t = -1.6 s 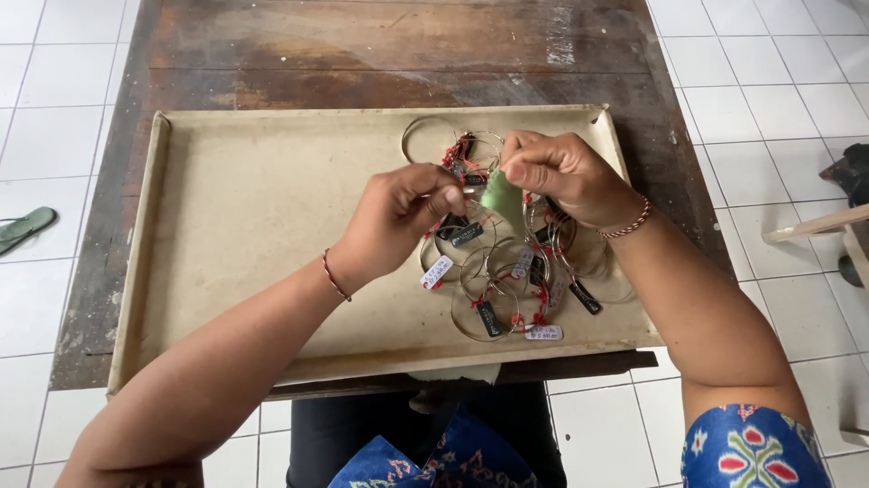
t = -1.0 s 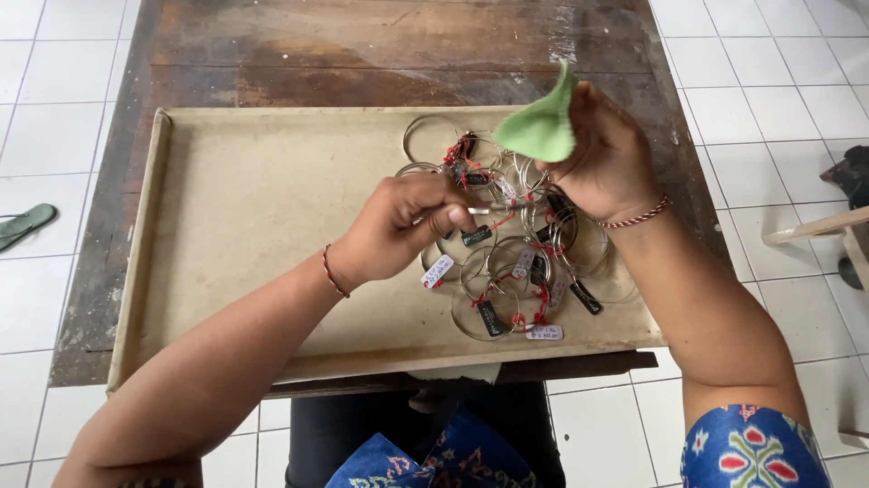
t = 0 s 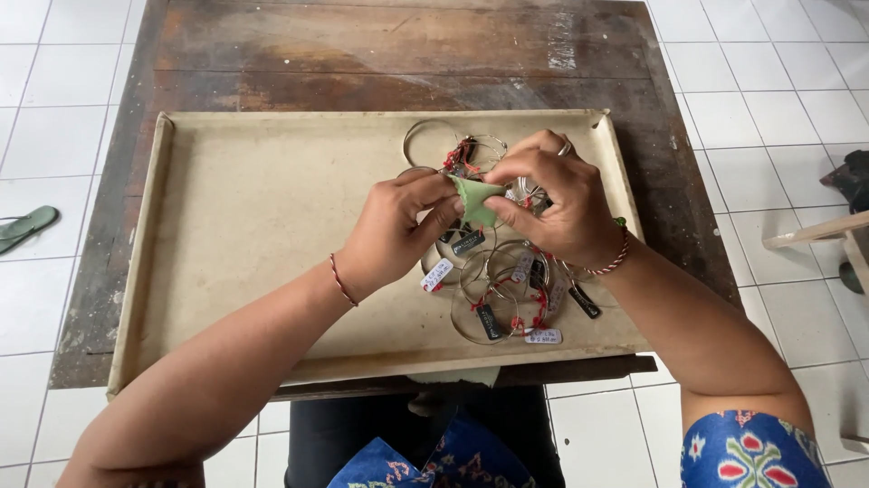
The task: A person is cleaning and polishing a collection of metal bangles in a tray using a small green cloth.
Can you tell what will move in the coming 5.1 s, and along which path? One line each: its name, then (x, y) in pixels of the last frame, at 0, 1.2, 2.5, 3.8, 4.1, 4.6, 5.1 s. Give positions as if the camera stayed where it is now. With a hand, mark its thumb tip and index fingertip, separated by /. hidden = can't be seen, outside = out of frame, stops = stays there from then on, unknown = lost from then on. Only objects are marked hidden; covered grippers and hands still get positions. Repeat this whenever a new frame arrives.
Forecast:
small green polishing cloth: (478, 199) (516, 217) (496, 234) (507, 235) (492, 239) (522, 216) (519, 207)
silver bangle with red string and tags: (470, 205) (478, 200) (473, 203) (479, 203) (474, 205) (480, 199) (477, 186)
left hand: (458, 202)/(455, 209) (464, 202)/(471, 202) (468, 218)/(471, 215) (468, 217)/(468, 212) (468, 215)/(470, 214) (472, 208)/(482, 197) (462, 195)/(474, 191)
right hand: (485, 199)/(491, 182) (509, 184)/(514, 206) (486, 204)/(493, 222) (488, 207)/(501, 221) (482, 213)/(494, 225) (503, 184)/(511, 210) (504, 166)/(515, 198)

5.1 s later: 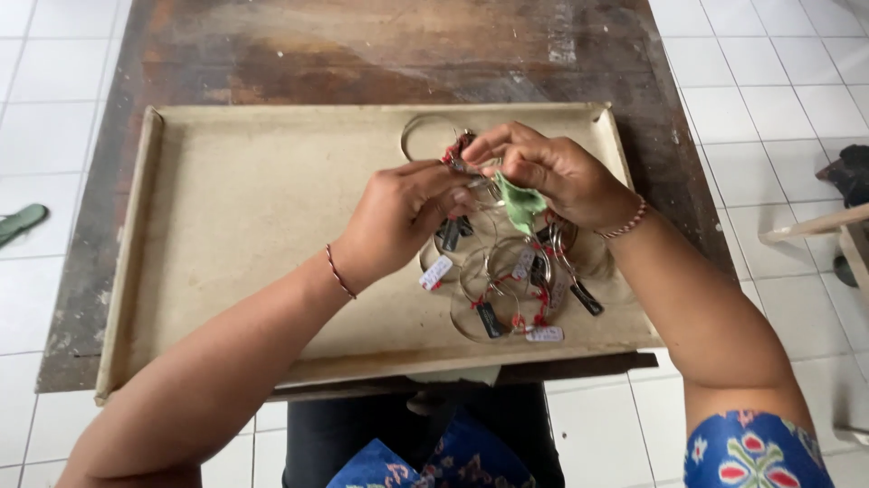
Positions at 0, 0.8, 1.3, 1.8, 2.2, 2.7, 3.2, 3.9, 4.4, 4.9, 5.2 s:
small green polishing cloth: (521, 205) (517, 207) (497, 233) (513, 219) (512, 219) (525, 206) (494, 218) (497, 227) (493, 222) (516, 216) (498, 227)
left hand: (462, 193)/(475, 188) (463, 198)/(471, 192) (472, 213)/(476, 205) (467, 202)/(474, 195) (465, 202)/(472, 196) (452, 181)/(466, 184) (468, 195)/(477, 185) (468, 202)/(475, 203) (465, 203)/(476, 197) (462, 194)/(473, 195) (473, 203)/(482, 201)
right hand: (506, 163)/(516, 196) (497, 177)/(508, 210) (483, 201)/(497, 218) (496, 189)/(505, 208) (495, 188)/(505, 209) (517, 168)/(519, 198) (490, 199)/(497, 204) (488, 201)/(504, 210) (487, 201)/(496, 206) (505, 189)/(514, 201) (480, 203)/(498, 214)

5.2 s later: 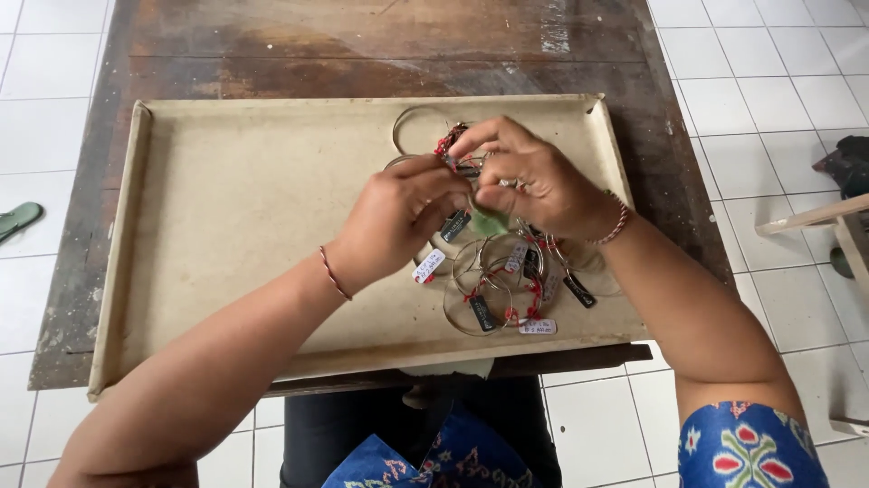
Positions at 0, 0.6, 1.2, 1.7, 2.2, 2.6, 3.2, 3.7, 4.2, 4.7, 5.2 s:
small green polishing cloth: (489, 218) (504, 211) (492, 222) (507, 206) (517, 199) (518, 202) (489, 212) (486, 227) (506, 216) (515, 206) (499, 214)
left hand: (463, 194)/(472, 193) (449, 184)/(460, 186) (466, 199)/(472, 200) (448, 181)/(458, 187) (444, 175)/(455, 185) (450, 176)/(461, 186) (462, 197)/(466, 193) (464, 205)/(464, 203) (461, 197)/(462, 200) (451, 189)/(451, 194) (453, 191)/(453, 191)
right hand: (471, 194)/(489, 206) (488, 178)/(501, 197) (477, 193)/(491, 209) (492, 175)/(503, 195) (499, 160)/(509, 188) (503, 168)/(512, 191) (475, 190)/(492, 204) (471, 203)/(487, 216) (486, 190)/(499, 205) (498, 176)/(511, 195) (483, 188)/(500, 206)

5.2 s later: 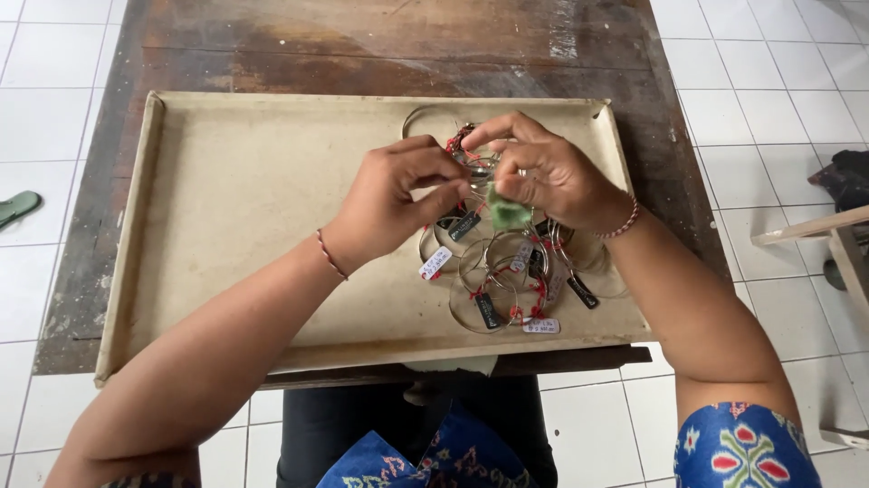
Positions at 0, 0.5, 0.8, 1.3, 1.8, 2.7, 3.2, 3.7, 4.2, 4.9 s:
small green polishing cloth: (509, 211) (501, 218) (514, 197) (490, 206) (496, 222) (514, 210) (502, 211) (492, 229) (500, 219) (494, 222)
left hand: (465, 187)/(464, 187) (475, 198)/(476, 200) (464, 181)/(464, 186) (467, 196)/(471, 185) (472, 202)/(478, 197) (462, 191)/(467, 196) (458, 191)/(464, 190) (471, 211)/(477, 206) (467, 198)/(473, 199) (470, 203)/(474, 198)
right hand: (494, 185)/(510, 204) (486, 193)/(504, 211) (501, 168)/(506, 189) (481, 181)/(491, 192) (483, 196)/(498, 212) (497, 182)/(511, 201) (493, 185)/(504, 204) (478, 206)/(498, 217) (490, 193)/(503, 210) (480, 196)/(497, 208)

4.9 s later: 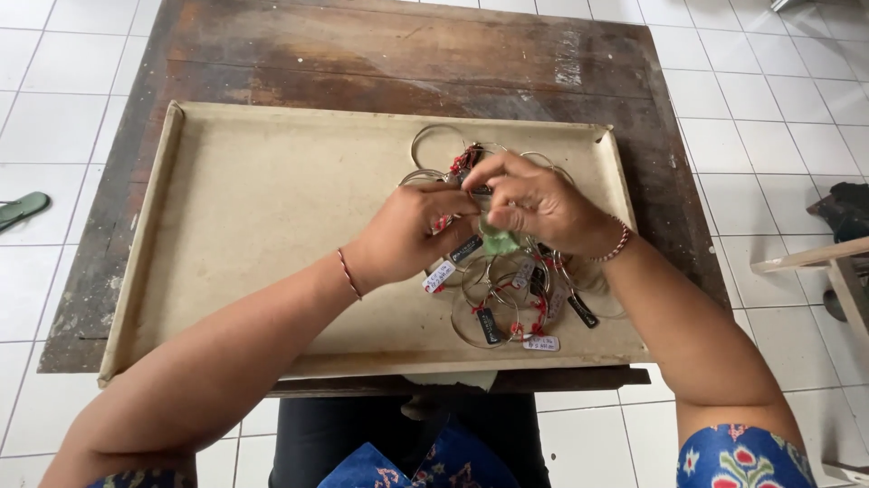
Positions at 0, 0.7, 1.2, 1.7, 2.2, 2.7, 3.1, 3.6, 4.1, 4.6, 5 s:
small green polishing cloth: (498, 241) (516, 218) (524, 223) (524, 220) (501, 239) (506, 242) (508, 243) (530, 229) (493, 246) (500, 232) (488, 215)
silver bangle with red string and tags: (479, 211) (480, 191) (484, 202) (484, 199) (480, 208) (483, 213) (485, 214) (490, 206) (482, 201) (481, 199) (471, 192)
left hand: (476, 222)/(480, 218) (459, 195)/(469, 191) (470, 209)/(479, 207) (465, 204)/(474, 206) (478, 222)/(484, 215) (478, 224)/(480, 219) (480, 225)/(480, 219) (469, 215)/(474, 206) (474, 213)/(475, 213) (462, 206)/(470, 208) (452, 200)/(460, 197)
right hand: (486, 215)/(502, 227) (511, 188)/(516, 207) (515, 191)/(518, 214) (515, 189)/(520, 212) (489, 215)/(500, 227) (495, 213)/(503, 227) (495, 216)/(503, 230) (521, 202)/(520, 218) (486, 220)/(495, 232) (490, 199)/(502, 223) (501, 203)/(492, 217)

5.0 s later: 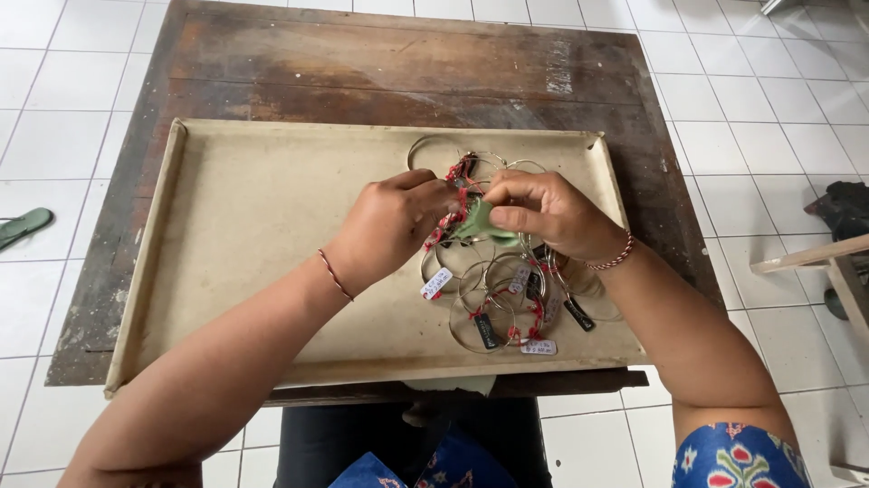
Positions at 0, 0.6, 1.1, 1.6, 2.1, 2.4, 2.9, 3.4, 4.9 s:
small green polishing cloth: (482, 221) (497, 224) (490, 225) (494, 217) (493, 217) (489, 227) (491, 223) (500, 216) (493, 228)
silver bangle with red string and tags: (466, 199) (474, 198) (469, 196) (470, 185) (471, 188) (471, 196) (471, 193) (471, 180) (473, 202)
left hand: (447, 207)/(455, 204) (455, 196)/(461, 206) (454, 210)/(462, 202) (446, 192)/(454, 185) (451, 196)/(458, 193) (453, 206)/(449, 208) (452, 204)/(451, 199) (449, 187)/(455, 196) (460, 215)/(459, 211)
right hand: (494, 209)/(486, 223) (497, 199)/(498, 214) (492, 204)/(499, 224) (496, 199)/(504, 218) (501, 198)/(506, 219) (489, 206)/(496, 228) (497, 203)/(499, 218) (515, 192)/(512, 211) (493, 212)/(496, 233)

